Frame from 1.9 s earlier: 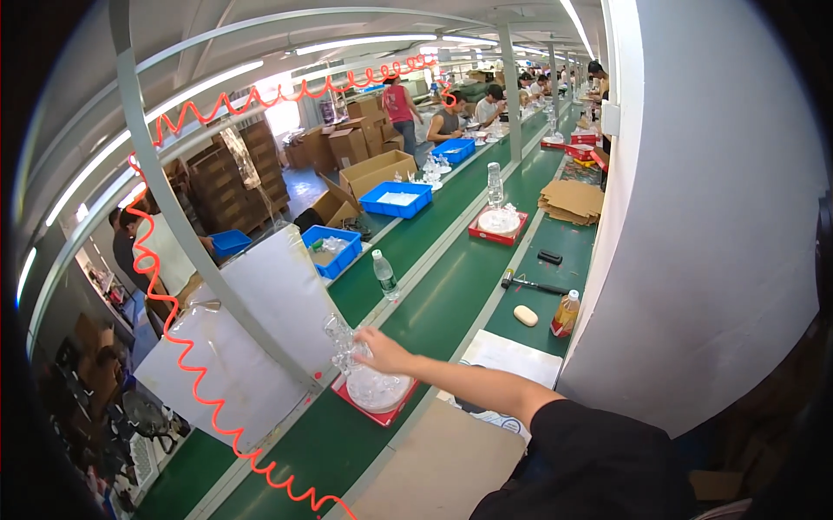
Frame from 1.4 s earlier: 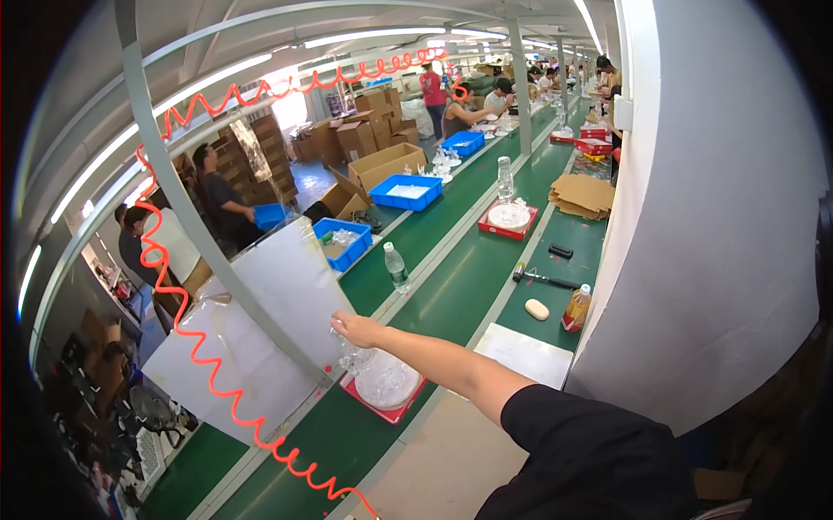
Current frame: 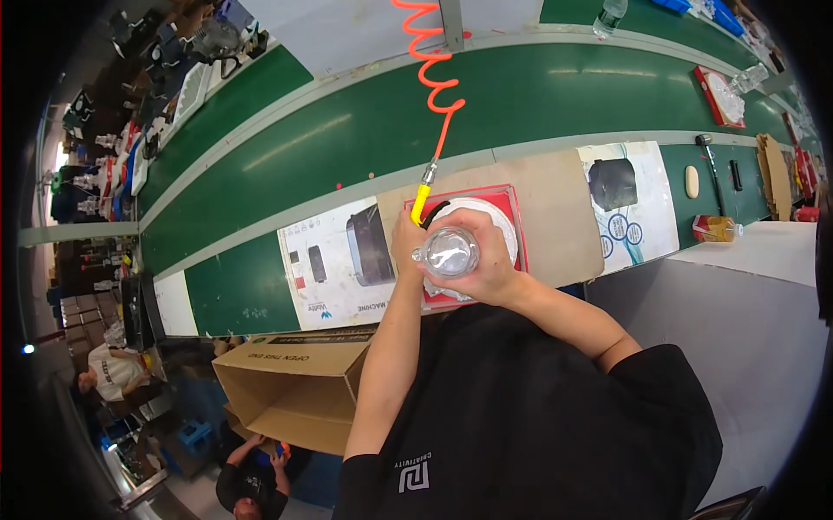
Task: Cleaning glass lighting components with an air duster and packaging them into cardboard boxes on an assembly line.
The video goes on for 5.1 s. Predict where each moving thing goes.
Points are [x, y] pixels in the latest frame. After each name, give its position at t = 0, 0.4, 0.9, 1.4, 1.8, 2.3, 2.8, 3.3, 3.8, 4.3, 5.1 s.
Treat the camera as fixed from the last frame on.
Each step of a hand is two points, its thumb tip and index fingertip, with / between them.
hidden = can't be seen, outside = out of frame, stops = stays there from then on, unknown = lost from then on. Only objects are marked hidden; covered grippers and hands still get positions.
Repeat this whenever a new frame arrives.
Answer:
glass lamp on red square base: [465, 243] [468, 243] [468, 236] [467, 228] [470, 216] [489, 199] stops
yellow air duster gun with orange coiled hose: [420, 205] [421, 208] [398, 230] [414, 255] [410, 240] stops
left hand: [444, 220]/[414, 213] [441, 220]/[414, 216] [420, 239]/[406, 238] [446, 256]/[419, 255] [439, 242]/[414, 237] stops
right hand: [426, 269]/[445, 221] [431, 274]/[451, 218] [512, 271]/[534, 225] [472, 279]/[480, 242] [481, 263]/[490, 217] [519, 272]/[514, 257] [515, 265]/[515, 262] [537, 236]/[541, 235] [657, 232]/[652, 236] [625, 288]/[634, 273] [527, 249]/[530, 257]

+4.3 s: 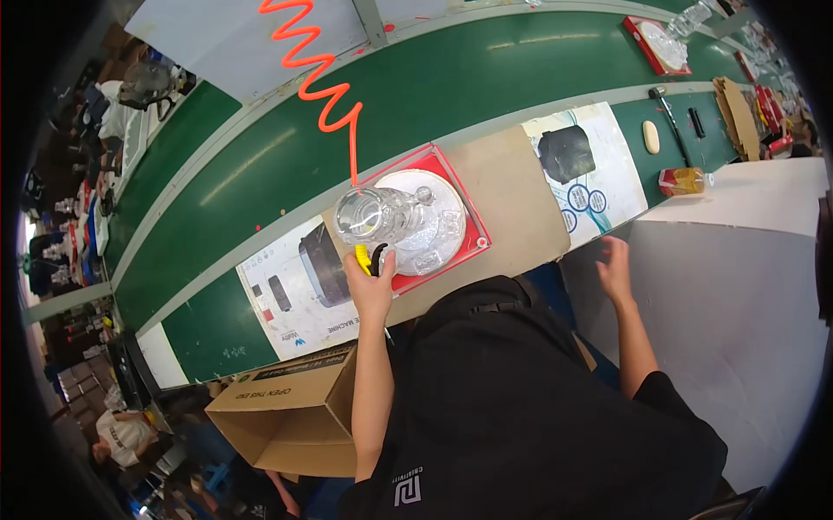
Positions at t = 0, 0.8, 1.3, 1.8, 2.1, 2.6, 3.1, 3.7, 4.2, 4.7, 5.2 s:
glass lamp on red square base: [405, 222] [405, 222] [405, 222] [405, 222] [405, 222] [405, 222] [405, 222] [405, 222] [439, 143] [442, 136] [428, 128]
yellow air duster gun with orange coiled hose: [363, 257] [363, 259] [362, 258] [361, 258] [362, 256] [318, 223] [467, 313] [572, 235] [586, 79] [539, 122] [458, 151]
left hand: [392, 254]/[365, 254] [391, 254]/[364, 253] [390, 254]/[364, 254] [388, 253]/[363, 253] [388, 250]/[361, 248] [346, 236]/[335, 223] [469, 325]/[482, 297] [374, 221]/[347, 165] [439, 86]/[416, 44] [439, 79]/[414, 37] [430, 61]/[403, 27]
right hand: [598, 258]/[605, 241] [486, 238]/[492, 244] [484, 237]/[489, 235] [528, 256]/[532, 255] [512, 266]/[513, 246] [485, 228]/[490, 223] [502, 319]/[423, 203] [669, 169]/[643, 144] [645, 11]/outside [568, 59]/[555, 60] [467, 102]/[464, 110]

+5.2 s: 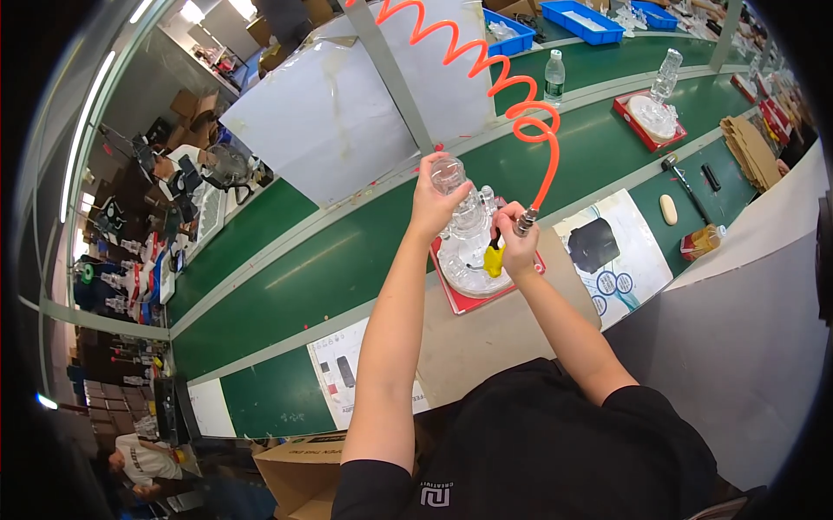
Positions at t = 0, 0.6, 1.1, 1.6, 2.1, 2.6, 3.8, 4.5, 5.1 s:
glass lamp on red square base: [471, 240] [466, 247] [470, 247] [474, 249] [475, 247] [472, 251] [486, 275] [487, 268] [298, 400]
yellow air duster gun with orange coiled hose: [496, 256] [489, 261] [518, 244] [520, 229] [519, 258] [492, 298] [463, 222] [637, 358] [603, 349]
left hand: [471, 186]/[448, 157] [464, 185]/[442, 158] [467, 195]/[444, 166] [467, 199]/[444, 170] [469, 198]/[446, 168] [468, 201]/[445, 171] [486, 272]/[470, 234] [504, 268]/[471, 231] [218, 519]/[171, 481]
right hand: [500, 217]/[499, 223] [487, 210]/[487, 217] [526, 197]/[523, 203] [524, 180]/[522, 183] [529, 213]/[527, 218] [494, 260]/[493, 267] [453, 179]/[454, 187] [615, 345]/[615, 333] [597, 351]/[607, 346]

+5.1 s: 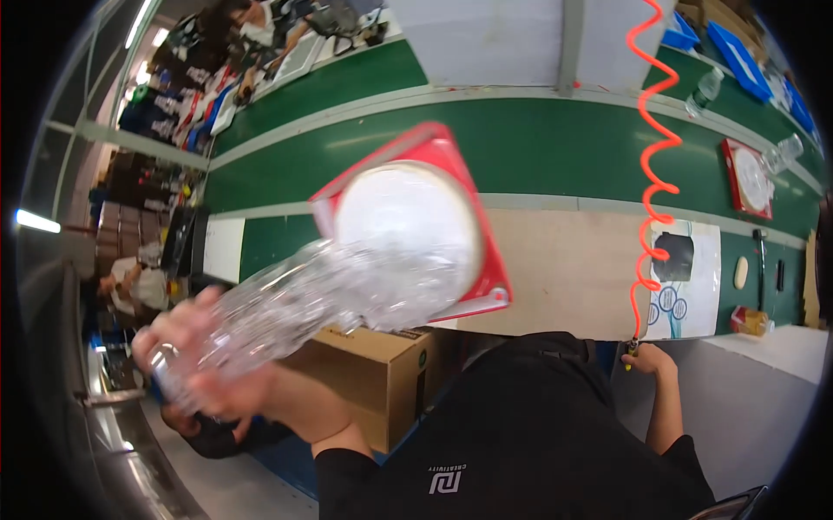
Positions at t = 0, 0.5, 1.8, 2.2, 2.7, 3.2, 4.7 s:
glass lamp on red square base: [364, 266] [265, 379] [334, 342] [343, 350] [346, 358] [350, 368] [350, 368]
open cardboard box: [371, 381] [297, 440] [276, 395] [343, 383] [450, 357] [381, 392] [334, 452]
left hand: [195, 399]/[149, 331] [195, 468]/[186, 464] [288, 335]/[280, 344] [315, 336]/[299, 341] [374, 304]/[383, 314] [394, 414]/[379, 412] [395, 412]/[392, 421]
right hand: [627, 357]/[636, 358] [406, 363]/[400, 330] [366, 336]/[378, 328] [357, 346]/[362, 340] [418, 369]/[413, 362] [355, 336]/[351, 334] [371, 299]/[375, 314]

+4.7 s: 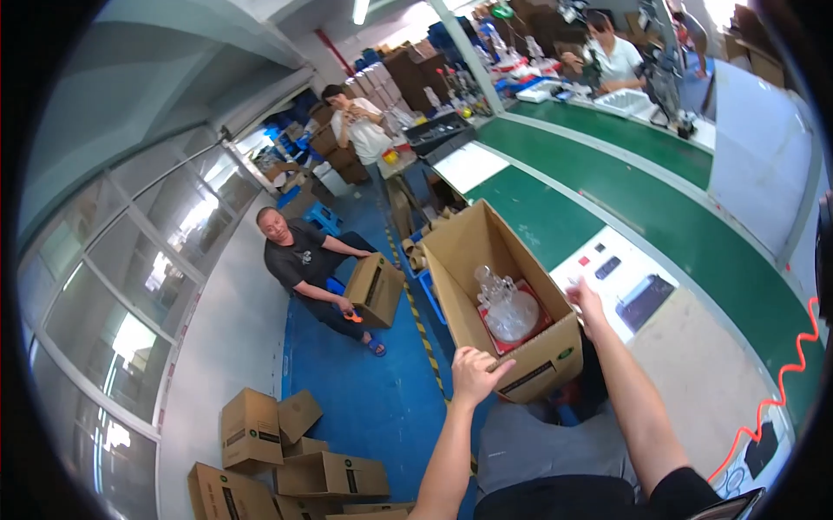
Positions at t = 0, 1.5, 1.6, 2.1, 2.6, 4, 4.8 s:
right hand: [580, 276]/[567, 292] [567, 404]/[564, 407] stops

